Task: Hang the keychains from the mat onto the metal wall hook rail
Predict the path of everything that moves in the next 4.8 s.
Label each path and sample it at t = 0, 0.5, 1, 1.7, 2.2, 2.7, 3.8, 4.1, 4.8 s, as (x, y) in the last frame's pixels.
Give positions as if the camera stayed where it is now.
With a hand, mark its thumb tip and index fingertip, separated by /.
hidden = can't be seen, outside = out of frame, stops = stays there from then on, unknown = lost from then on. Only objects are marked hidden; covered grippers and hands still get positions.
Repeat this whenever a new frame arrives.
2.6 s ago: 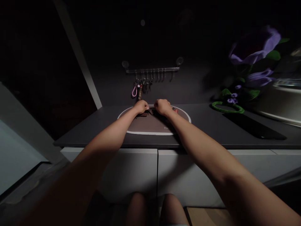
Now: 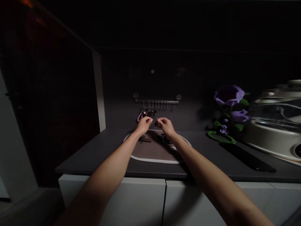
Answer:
small black-headed key on ring: (156, 123) (158, 117) (159, 112) (159, 113) (159, 113) hidden (156, 113) stops
left hand: (152, 120)/(153, 121) (149, 124)/(149, 125) (148, 124)/(148, 126) (147, 125)/(147, 126) (146, 126)/(147, 127) (148, 127)/(148, 127) (156, 134)/(155, 134) (155, 136)/(156, 137) (154, 133)/(154, 133)

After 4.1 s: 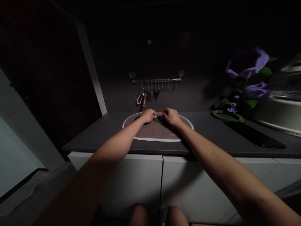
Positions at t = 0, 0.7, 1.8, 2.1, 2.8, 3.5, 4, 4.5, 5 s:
black key with metal clasp keyring: (157, 119) (155, 118) (155, 111) (156, 111) (160, 114) (163, 102) (164, 93) (162, 93) (162, 95)
left hand: (156, 117)/(156, 118) (155, 114)/(155, 114) (156, 105)/(154, 106) (156, 105)/(154, 105) (160, 109)/(157, 108) (156, 105)/(155, 105) (154, 105)/(153, 105) (152, 104)/(152, 104) (151, 104)/(151, 104)
right hand: (164, 113)/(163, 113) (163, 112)/(162, 113) (158, 111)/(156, 109) (159, 110)/(156, 110) (162, 104)/(161, 105) (165, 92)/(164, 93) (166, 85)/(165, 86) (165, 85)/(165, 85) (165, 88)/(164, 88)

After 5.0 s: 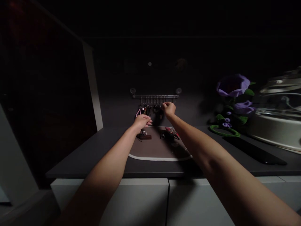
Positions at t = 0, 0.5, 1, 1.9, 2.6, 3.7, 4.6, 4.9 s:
keychain with brown leather strap: (145, 136) (145, 136) (145, 136) (143, 135) (147, 132) (153, 126) (159, 123) (162, 117)
left hand: (151, 119)/(151, 119) (149, 120)/(148, 119) (144, 124)/(144, 122) (141, 131)/(141, 131) (147, 122)/(146, 122) (154, 115)/(152, 115) (157, 116)/(155, 112) (155, 117)/(155, 115)
right hand: (163, 104)/(162, 104) (163, 106)/(162, 105) (157, 112)/(156, 111) (153, 133)/(151, 133) (152, 130)/(150, 130) (155, 119)/(155, 118) (160, 111)/(160, 114) (164, 104)/(164, 107)

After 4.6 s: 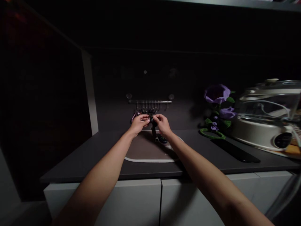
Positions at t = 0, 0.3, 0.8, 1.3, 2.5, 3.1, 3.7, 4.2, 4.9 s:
keychain with brown leather strap: (153, 126) (156, 121) hidden hidden (158, 117) stops
keychain with black and green fob: (162, 139) (162, 139) (162, 139) (162, 139) (162, 139) (162, 139) (162, 139) (162, 139) (156, 129)
left hand: (151, 120)/(149, 117) (150, 121)/(149, 119) (148, 124)/(150, 124) (147, 125)/(149, 125) (155, 132)/(157, 130) (158, 136)/(159, 135) (156, 139)/(156, 140) (156, 134)/(157, 134) (151, 123)/(151, 122)
right hand: (153, 116)/(154, 118) (157, 109)/(158, 112) unknown

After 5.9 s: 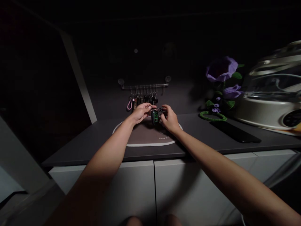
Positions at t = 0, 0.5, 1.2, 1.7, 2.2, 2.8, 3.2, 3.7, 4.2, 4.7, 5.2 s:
keychain with black and green fob: (155, 117) (152, 119) (148, 115) (157, 114) (161, 109) (161, 101) (161, 100) (160, 101) stops
left hand: (152, 107)/(153, 107) (151, 108)/(152, 107) (148, 104)/(147, 103) (151, 106)/(150, 106) (155, 112)/(155, 108) (147, 107)/(148, 107) (146, 108)/(147, 108) (146, 108)/(147, 109) (147, 110)/(148, 109) (152, 115)/(153, 113) (155, 122)/(156, 121)
right hand: (163, 115)/(161, 106) (159, 113)/(156, 112) (158, 112)/(156, 112) (163, 105)/(163, 107) (161, 98)/(162, 100) (161, 91)/(162, 93) (160, 89)/(161, 92) (160, 92)/(160, 94) (160, 94)/(162, 95) (165, 103)/(166, 102) (162, 122)/(161, 121)

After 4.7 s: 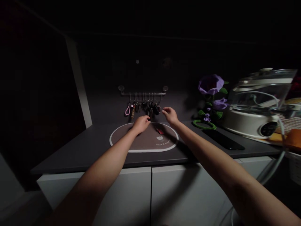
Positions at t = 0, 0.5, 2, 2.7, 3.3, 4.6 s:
key with red tag: (160, 132) (159, 131) (156, 126) (159, 120) (164, 105) (162, 105)
left hand: (150, 122)/(151, 119) (152, 128)/(153, 127) (156, 120)/(155, 121) (156, 119)/(156, 120) (153, 121)/(153, 122) (151, 120)/(151, 118)
right hand: (162, 110)/(163, 109) (158, 129)/(158, 128) (157, 122)/(157, 121) (161, 117)/(162, 117) (163, 99)/(166, 102) (165, 105)/(167, 104)

